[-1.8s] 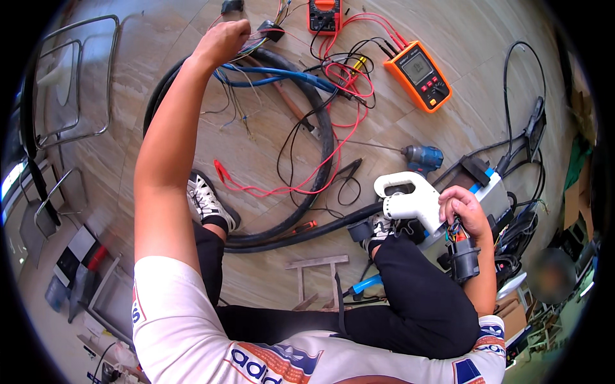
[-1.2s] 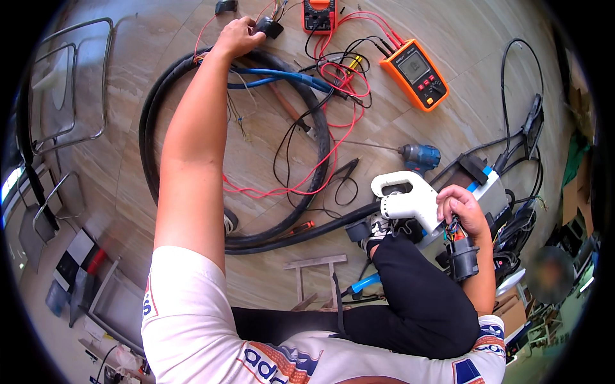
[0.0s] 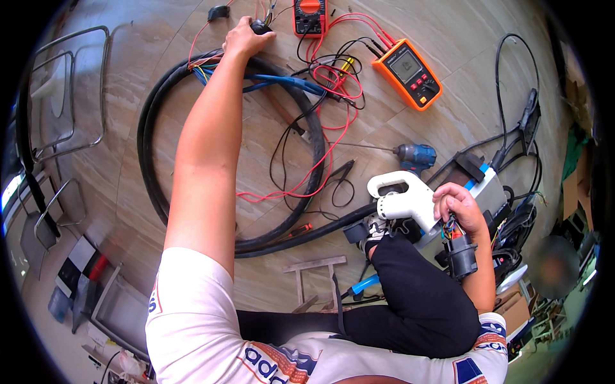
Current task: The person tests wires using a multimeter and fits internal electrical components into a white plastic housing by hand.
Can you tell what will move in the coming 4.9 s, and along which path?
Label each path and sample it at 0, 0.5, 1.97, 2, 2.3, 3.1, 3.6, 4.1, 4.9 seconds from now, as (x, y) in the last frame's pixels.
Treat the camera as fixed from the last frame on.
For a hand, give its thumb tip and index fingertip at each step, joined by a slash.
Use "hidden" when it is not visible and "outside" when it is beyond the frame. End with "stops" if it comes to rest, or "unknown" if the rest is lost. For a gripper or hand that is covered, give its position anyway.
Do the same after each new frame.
white charging gun housing with wired grey plug: (415, 202) (415, 202) (416, 206) (416, 206) (418, 210) (428, 226) (430, 230) (438, 216) (436, 219)
left hand: (272, 34)/(249, 20) (276, 33)/(262, 13) (251, 142)/(249, 137) (261, 146)/(259, 141) (392, 210)/(394, 201) (443, 214)/(450, 194) (438, 222)/(443, 214) (436, 231)/(446, 206) (434, 233)/(441, 216)
right hand: (447, 199)/(436, 197) (449, 200)/(437, 198) (453, 199)/(436, 184) (455, 197)/(436, 183) (467, 187)/(435, 180) (473, 188)/(435, 172) (474, 189)/(438, 177) (475, 189)/(438, 179) (467, 193)/(433, 179)

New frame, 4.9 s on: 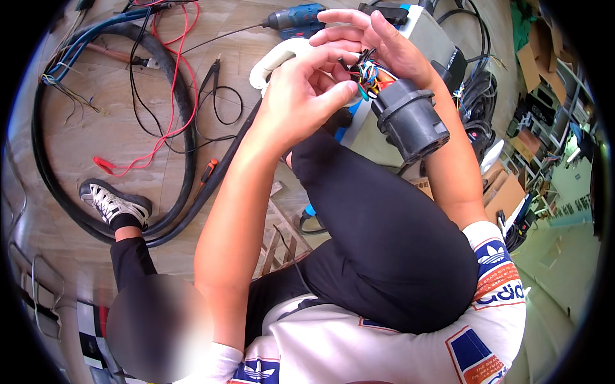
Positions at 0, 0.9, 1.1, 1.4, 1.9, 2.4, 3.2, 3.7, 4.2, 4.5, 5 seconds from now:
white charging gun housing with wired grey plug: (348, 69) (321, 73) (315, 71) (318, 70) (339, 89) (342, 89) (340, 84) (333, 77) (313, 68) stops
left hand: (354, 89)/(355, 63) (376, 126)/(377, 77) (377, 128)/(376, 74) (373, 137)/(385, 80) (354, 49)/(357, 41) (362, 54)/(358, 47) (361, 44)/(358, 47) (349, 25)/(355, 26) (135, 147)/(137, 142) (191, 121)/(189, 120) (237, 59)/(236, 60)
right hand: (376, 10)/(319, 22) (360, 70)/(331, 43) (403, 26)/(358, 74) (409, 46)/(370, 87) (392, 96)/(379, 90) (379, 61)/(381, 71) (369, 57)/(359, 43) (369, 57)/(355, 56) (372, 61)/(366, 59) (372, 54)/(369, 57) (367, 58)/(362, 62)

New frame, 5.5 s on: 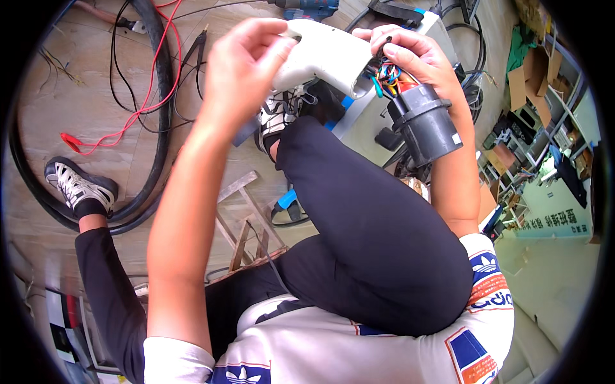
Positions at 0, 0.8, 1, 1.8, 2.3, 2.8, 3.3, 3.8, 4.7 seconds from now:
white charging gun housing with wired grey plug: (332, 58) (324, 42) (325, 40) (322, 36) (318, 37) (318, 37) (324, 43) (324, 42) (318, 43)
left hand: (293, 43)/(287, 36) (362, 79)/(360, 67) (358, 80)/(357, 67) (363, 75)/(366, 61) (364, 67)/(365, 58) (364, 76)/(363, 64) (358, 86)/(356, 76) (357, 80)/(358, 73) (372, 66)/(367, 66)
right hand: (386, 50)/(378, 55) (390, 41)/(371, 44) (389, 41)/(370, 39) (392, 40)/(383, 48) (390, 38)/(372, 40) (392, 43)/(373, 41) (388, 43)/(378, 48) (392, 35)/(377, 39) (391, 48)/(380, 47)

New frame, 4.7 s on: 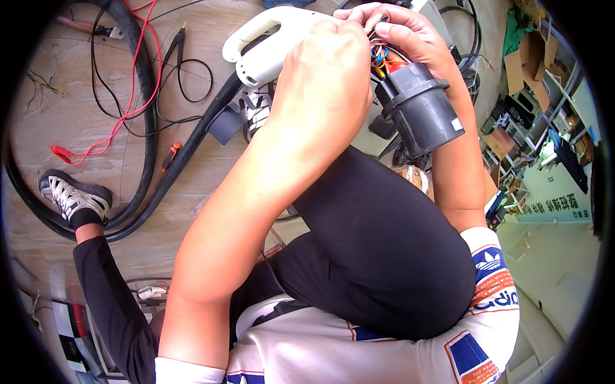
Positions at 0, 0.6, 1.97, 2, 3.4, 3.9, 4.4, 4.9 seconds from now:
white charging gun housing with wired grey plug: (296, 29) (297, 28) (297, 27) (298, 27) (295, 26) (291, 36) (309, 38) (308, 42)
left hand: (357, 49)/(352, 50) (360, 47)/(354, 46) (342, 60)/(341, 55) (342, 60)/(341, 55) (345, 57)/(347, 45) (350, 56)/(346, 43) (273, 24)/(254, 23) (186, 59)/(170, 47)
right hand: (378, 28)/(366, 29) (375, 37)/(367, 33) (394, 20)/(362, 37) (394, 20)/(362, 37) (394, 22)/(372, 33) (382, 41)/(367, 43) (379, 44)/(369, 43) (373, 44)/(367, 45)

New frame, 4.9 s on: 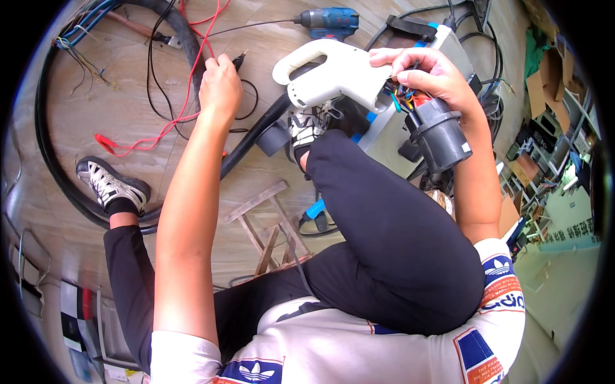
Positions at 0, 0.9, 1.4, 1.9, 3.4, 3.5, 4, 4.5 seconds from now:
red alligator clip test lead: (105, 142) (105, 142) (105, 142) (92, 125) (74, 108) (75, 107) (73, 118) (73, 118)
black alligator clip test lead: (236, 62) (349, 90) (358, 84) (372, 77) (365, 81) (363, 81) (349, 84) (352, 85)
left hand: (238, 75)/(224, 62) (351, 113)/(344, 79) (122, 138)/(103, 154) (108, 124)/(96, 127) (78, 119)/(73, 115) (81, 120)/(75, 116) (228, 23)/outside outside
right hand: (403, 79)/(398, 79) (400, 76)/(397, 77) (410, 78)/(408, 79) (424, 76)/(423, 77) (420, 82)/(418, 83) (418, 83)/(416, 84) (408, 93)/(403, 86) (401, 96)/(397, 87)

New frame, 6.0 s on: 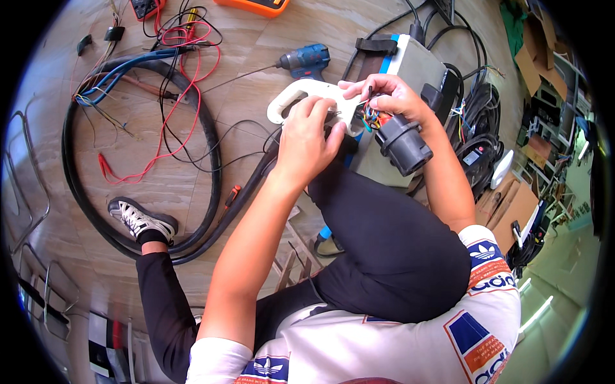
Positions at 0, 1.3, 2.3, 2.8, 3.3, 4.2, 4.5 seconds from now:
black alligator clip test lead: (332, 117) (339, 118) (352, 111) (280, 113) (230, 119) stops
left hand: (337, 121)/(329, 104) (348, 116)/(345, 112) (348, 121)/(349, 109) (304, 116)/(299, 104) (313, 116)/(306, 99) (343, 111)/(339, 111) (339, 113)/(336, 111)
right hand: (372, 104)/(367, 101) (368, 94)/(364, 94) (370, 90)/(374, 96) (370, 87)/(375, 94) (370, 89)/(375, 93) (367, 89)/(361, 94) (362, 86)/(353, 85)

